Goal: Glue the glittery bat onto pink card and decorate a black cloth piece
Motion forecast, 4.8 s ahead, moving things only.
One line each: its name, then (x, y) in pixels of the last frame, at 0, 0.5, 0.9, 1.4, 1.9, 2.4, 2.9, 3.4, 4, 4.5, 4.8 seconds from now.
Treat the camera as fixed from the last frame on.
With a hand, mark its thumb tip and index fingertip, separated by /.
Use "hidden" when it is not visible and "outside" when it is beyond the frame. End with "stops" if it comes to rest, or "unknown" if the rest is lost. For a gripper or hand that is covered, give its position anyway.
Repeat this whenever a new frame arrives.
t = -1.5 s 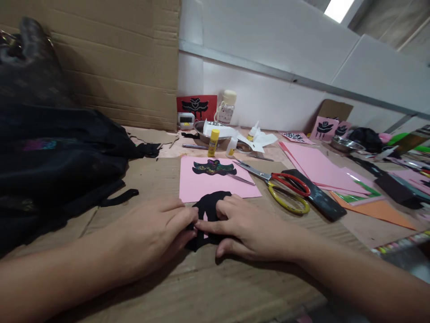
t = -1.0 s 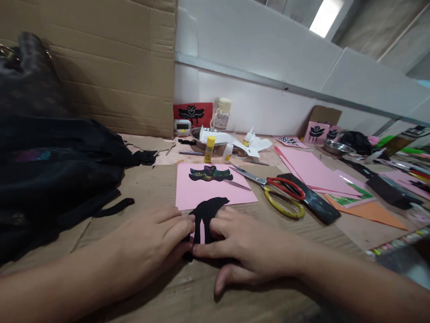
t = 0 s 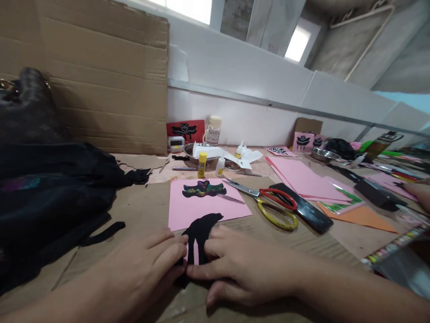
black cloth piece with pink strips: (198, 242) (199, 242) (199, 242) (196, 252) (196, 252) (196, 252) (196, 252) (196, 252) (206, 233) (206, 198) (211, 189)
pink card sheet: (206, 203) (206, 203) (206, 203) (205, 206) (201, 205) (196, 203) stops
glittery bat cutout: (204, 189) (204, 189) (204, 189) (204, 189) (200, 185) (197, 184) (197, 183) (202, 180) (195, 176) stops
left hand: (174, 260)/(187, 268) (169, 262)/(190, 266) (177, 255)/(192, 257) (179, 181)/(172, 182) (178, 173)/(174, 179) (174, 172)/(172, 176) (172, 173)/(170, 176) (187, 193)/(186, 196) (216, 214)/(206, 219) (210, 163)/(201, 183) (216, 170)/(212, 194)
right hand: (199, 318)/(185, 279) (199, 315)/(187, 280) (207, 264)/(214, 267) (233, 192)/(232, 199) (236, 201)/(236, 179) (242, 189)/(238, 184) (234, 200)/(233, 202) (262, 188)/(257, 192) (256, 213)/(248, 213) (206, 195)/(210, 204) (212, 179)/(210, 185)

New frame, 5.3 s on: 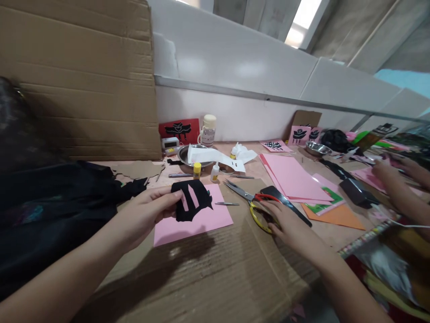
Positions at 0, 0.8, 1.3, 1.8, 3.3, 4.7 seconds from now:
black cloth piece with pink strips: (191, 199) (160, 173) (154, 167) (181, 190) (184, 192) (178, 191)
red and yellow handled scissors: (254, 199) (252, 225) (218, 234) (217, 228) (218, 228) hidden
left hand: (189, 193)/(190, 198) (160, 171)/(165, 162) (152, 162)/(157, 151) (179, 183)/(181, 167) (183, 187)/(183, 178) (183, 188)/(183, 186)
right hand: (269, 221)/(257, 204) (259, 270)/(225, 237) (202, 227)/(199, 247) (216, 247)/(200, 243) (213, 242)/(201, 238) unknown

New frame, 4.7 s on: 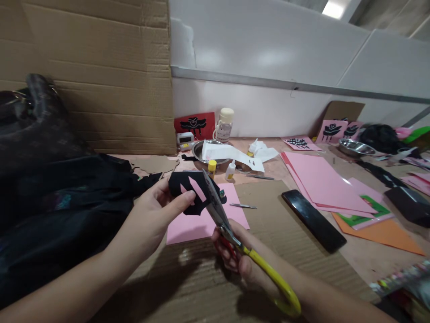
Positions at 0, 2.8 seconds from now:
left hand: (198, 190)/(198, 187) (207, 196)/(195, 192)

